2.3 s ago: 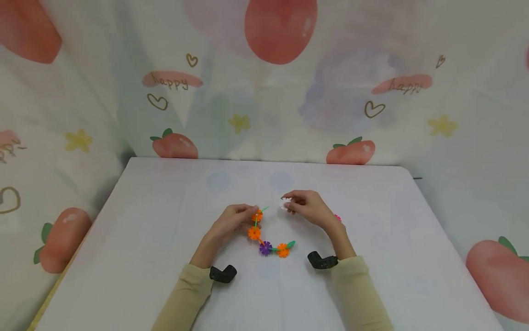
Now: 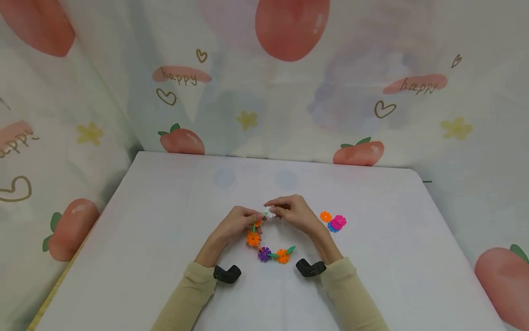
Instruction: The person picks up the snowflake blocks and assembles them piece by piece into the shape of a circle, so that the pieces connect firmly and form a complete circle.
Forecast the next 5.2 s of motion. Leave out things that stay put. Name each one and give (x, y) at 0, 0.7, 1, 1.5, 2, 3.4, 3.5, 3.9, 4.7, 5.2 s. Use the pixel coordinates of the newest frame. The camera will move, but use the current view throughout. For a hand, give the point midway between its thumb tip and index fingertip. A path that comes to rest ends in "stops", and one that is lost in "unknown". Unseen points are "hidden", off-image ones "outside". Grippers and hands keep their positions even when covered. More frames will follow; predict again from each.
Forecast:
multicolored snowflake block chain: (253, 240) (255, 242) (255, 241) (255, 240) (255, 240) (257, 238) (258, 238) (255, 240) (255, 238) (264, 242)
white snowflake block: (269, 212) (271, 213) (270, 212) (270, 211) (271, 211) (267, 209) (267, 209) (266, 211) (254, 205) (255, 208)
orange snowflake block: (326, 217) (326, 217) (326, 217) (324, 215) (294, 209) (276, 207) (276, 207) (274, 208) (262, 200) (262, 204)
left hand: (274, 218) (275, 220) (275, 217) (276, 216) (276, 214) (275, 214) (275, 214) (274, 218) (267, 204) (268, 207)
right hand: (278, 208) (294, 202) (327, 205) (332, 215) (304, 208) (289, 207) (288, 206) (287, 209) (332, 216) (345, 225)

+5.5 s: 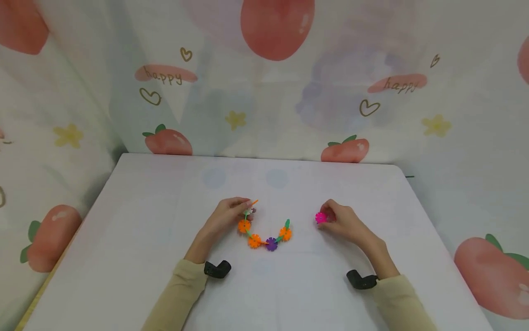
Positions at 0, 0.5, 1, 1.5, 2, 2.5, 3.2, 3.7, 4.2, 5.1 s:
multicolored snowflake block chain: (255, 241) (255, 241) (255, 242) (256, 245) (257, 246) (257, 246) (257, 247) (258, 249) stops
white snowflake block: (249, 211) (248, 209) (248, 210) (247, 213) (247, 213) (246, 216) (244, 217) (242, 221) stops
orange snowflake block: (254, 203) (253, 204) (255, 206) (255, 208) (255, 209) (253, 210) (251, 212) (248, 213) stops
pink snowflake block: (321, 218) (295, 207) (270, 203) (261, 204) (261, 204) (259, 204) (258, 206) (255, 208) stops
pink snowflake block: (333, 216) (333, 216) (333, 216) (333, 216) (333, 216) (333, 216) (332, 211) (299, 202) (272, 209) (265, 209)
right hand: (329, 218) (301, 208) (278, 205) (269, 207) (279, 203) (334, 203) (339, 211) (307, 202) (284, 209) (276, 209)

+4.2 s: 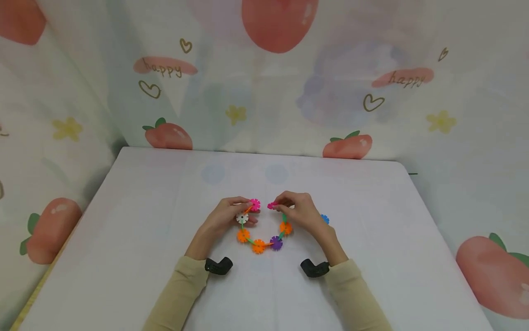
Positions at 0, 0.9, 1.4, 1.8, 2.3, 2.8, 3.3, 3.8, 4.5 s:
pink snowflake block: (255, 205) (255, 207) (255, 208) (255, 208) (246, 198) (242, 200) (242, 203) (244, 206) (241, 203)
pink snowflake block: (272, 205) (264, 205) (265, 207) (265, 207) (253, 195) (249, 196) (248, 197) (250, 200) (249, 201)
blue snowflake block: (325, 220) (325, 220) (325, 220) (325, 220) (325, 220) (323, 219) (317, 210) (293, 198) (260, 201)
left hand: (263, 204) (263, 205) (261, 207) (261, 208) (254, 198) (254, 195) (256, 197) (259, 203) (260, 206)
right hand: (285, 206) (276, 206) (276, 208) (274, 208) (303, 198) (330, 215) (324, 211) (301, 198) (269, 197)

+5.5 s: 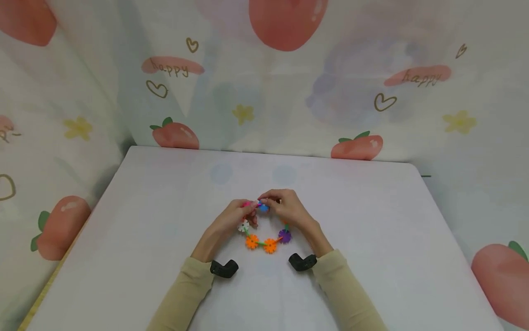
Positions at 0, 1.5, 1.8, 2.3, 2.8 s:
right hand: (272, 199) (286, 205) (286, 206) (284, 205) (281, 206)

